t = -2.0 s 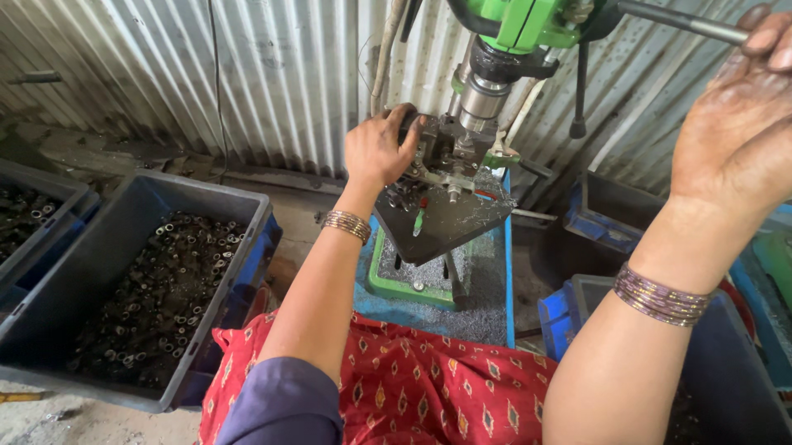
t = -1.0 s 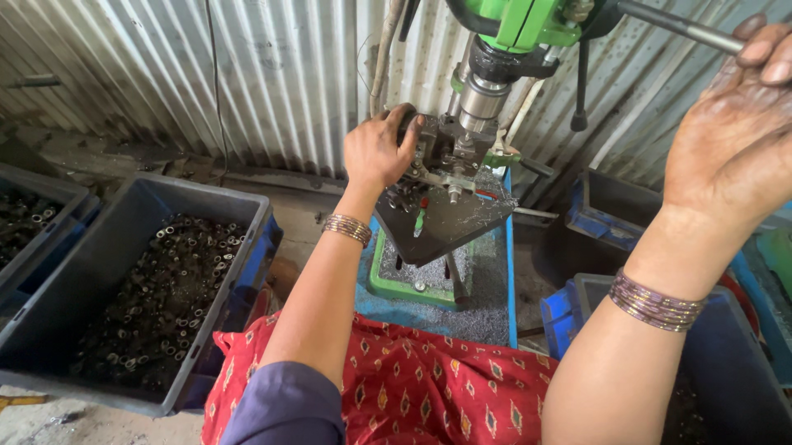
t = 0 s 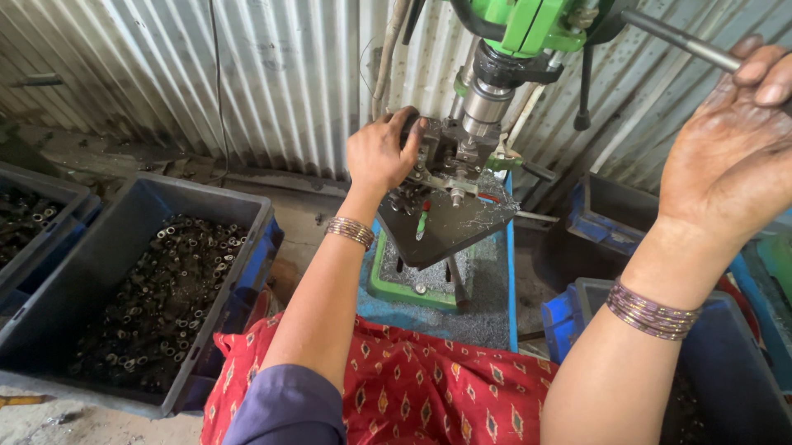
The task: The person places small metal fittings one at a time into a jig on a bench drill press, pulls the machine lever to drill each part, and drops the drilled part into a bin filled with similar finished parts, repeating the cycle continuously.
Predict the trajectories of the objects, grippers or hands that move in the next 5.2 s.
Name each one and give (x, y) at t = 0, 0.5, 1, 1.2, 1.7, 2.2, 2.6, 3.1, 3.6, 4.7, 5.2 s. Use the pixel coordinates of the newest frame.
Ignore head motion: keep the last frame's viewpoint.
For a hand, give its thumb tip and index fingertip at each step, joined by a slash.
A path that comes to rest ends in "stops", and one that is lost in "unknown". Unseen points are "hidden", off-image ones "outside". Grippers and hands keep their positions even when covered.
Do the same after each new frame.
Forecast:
drill press feed lever: (702, 48) (701, 58) (693, 67) (687, 76) (721, 4) outside outside outside outside outside outside
metal toggle clamp with handle: (418, 167) (420, 169) (420, 170) (421, 169) (389, 163) (398, 178) (398, 178) (398, 178) (398, 178) (398, 178) (416, 159)
small metal fitting: hidden hidden hidden hidden hidden hidden hidden hidden (439, 185) (452, 174) (467, 165)
left hand: (422, 121)/(411, 111) (423, 122)/(413, 114) (423, 125)/(412, 115) (425, 125)/(414, 114) (428, 161)/(395, 130) (447, 167)/(445, 158) (574, 267)/(549, 229) (451, 205)/(416, 169) (468, 199)/(463, 188) (437, 172)/(459, 178) (419, 123)/(395, 97)
right hand: outside/(742, 130) outside/(742, 140) outside/(739, 152) outside/(731, 168) outside outside outside outside outside outside outside

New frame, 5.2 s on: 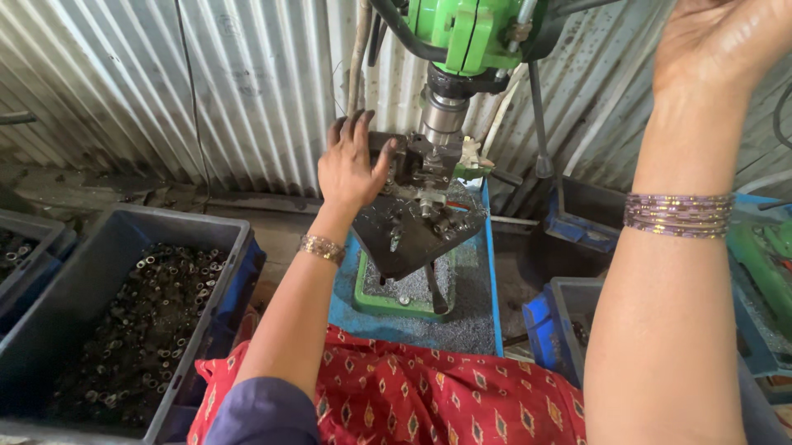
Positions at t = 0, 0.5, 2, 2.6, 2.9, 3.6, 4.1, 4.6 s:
drill press feed lever: (600, 2) (638, 29) (654, 45) (655, 52) (656, 55) (661, 57) (663, 62) (662, 65)
left hand: (391, 139)/(366, 115) (390, 133)/(370, 127) (388, 132)/(379, 127) (390, 132)/(381, 129) (390, 131)/(383, 129) stops
right hand: outside (770, 42)/(726, 67) (765, 83)/(717, 107) (766, 88)/(717, 112) (767, 93)/(718, 117) (771, 102)/(720, 123) (776, 105)/(720, 127) (779, 112)/(721, 132)

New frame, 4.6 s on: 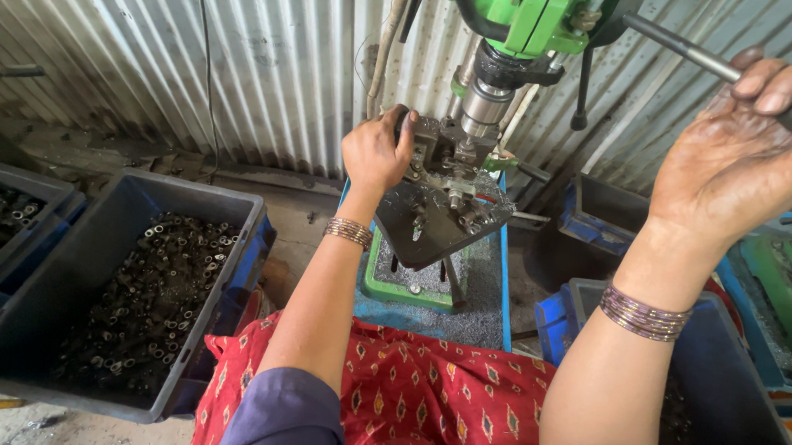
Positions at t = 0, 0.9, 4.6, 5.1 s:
drill press feed lever: (700, 57) (688, 81) hidden hidden
metal toggle clamp with handle: (416, 162) (415, 167) (377, 186) (385, 176)
left hand: (413, 114)/(404, 113) (414, 122)/(404, 118) (432, 179)/(426, 178) (393, 165)/(384, 143)
right hand: outside/(759, 131) outside/(749, 158) unknown

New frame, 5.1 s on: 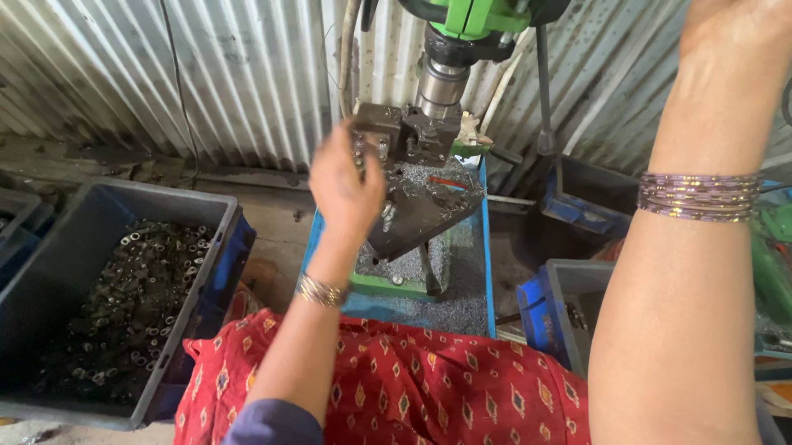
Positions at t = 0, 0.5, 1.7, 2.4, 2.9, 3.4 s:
drill press feed lever: hidden outside (666, 6) (669, 17) (664, 25) (664, 31)
metal toggle clamp with handle: (364, 157) (386, 152) stops
left hand: (371, 145)/(359, 122) (389, 110)/(369, 102) (379, 105)/(373, 101) stops

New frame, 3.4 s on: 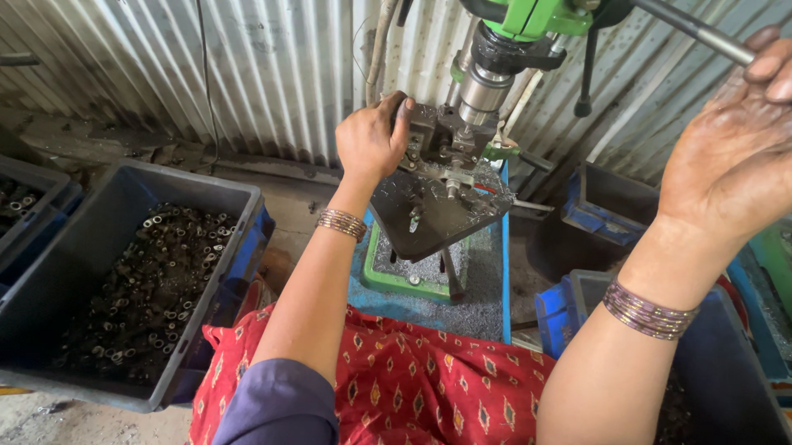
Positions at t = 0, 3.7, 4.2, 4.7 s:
metal toggle clamp with handle: (412, 148) (391, 171) (384, 173) (413, 149)
left hand: (409, 103)/(402, 98) (459, 168)/(441, 158) (442, 158)/(403, 116) (420, 110)/(397, 94)

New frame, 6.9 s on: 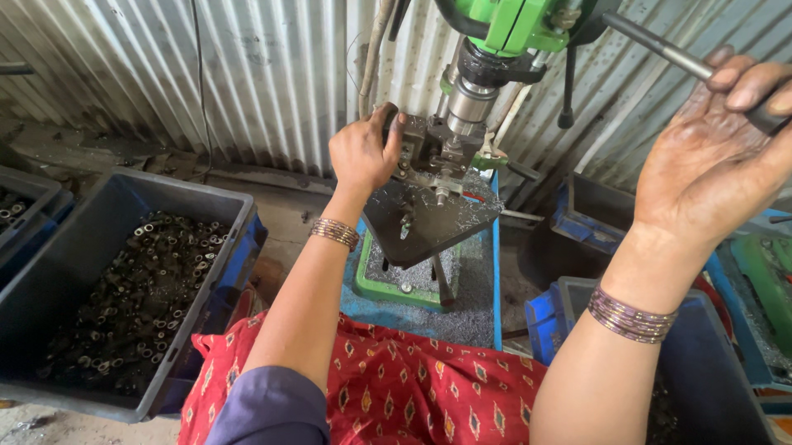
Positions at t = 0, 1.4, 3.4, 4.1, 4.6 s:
drill press feed lever: (678, 57) hidden hidden hidden outside
metal toggle clamp with handle: (403, 161) (391, 173) (380, 179) (380, 179) (388, 157)
small metal fitting: hidden hidden (448, 180) (443, 161) (446, 155)
left hand: (400, 116)/(389, 106) (381, 148)/(362, 164) (455, 184)/(451, 172) (436, 162)/(428, 162) (397, 146)/(388, 128)

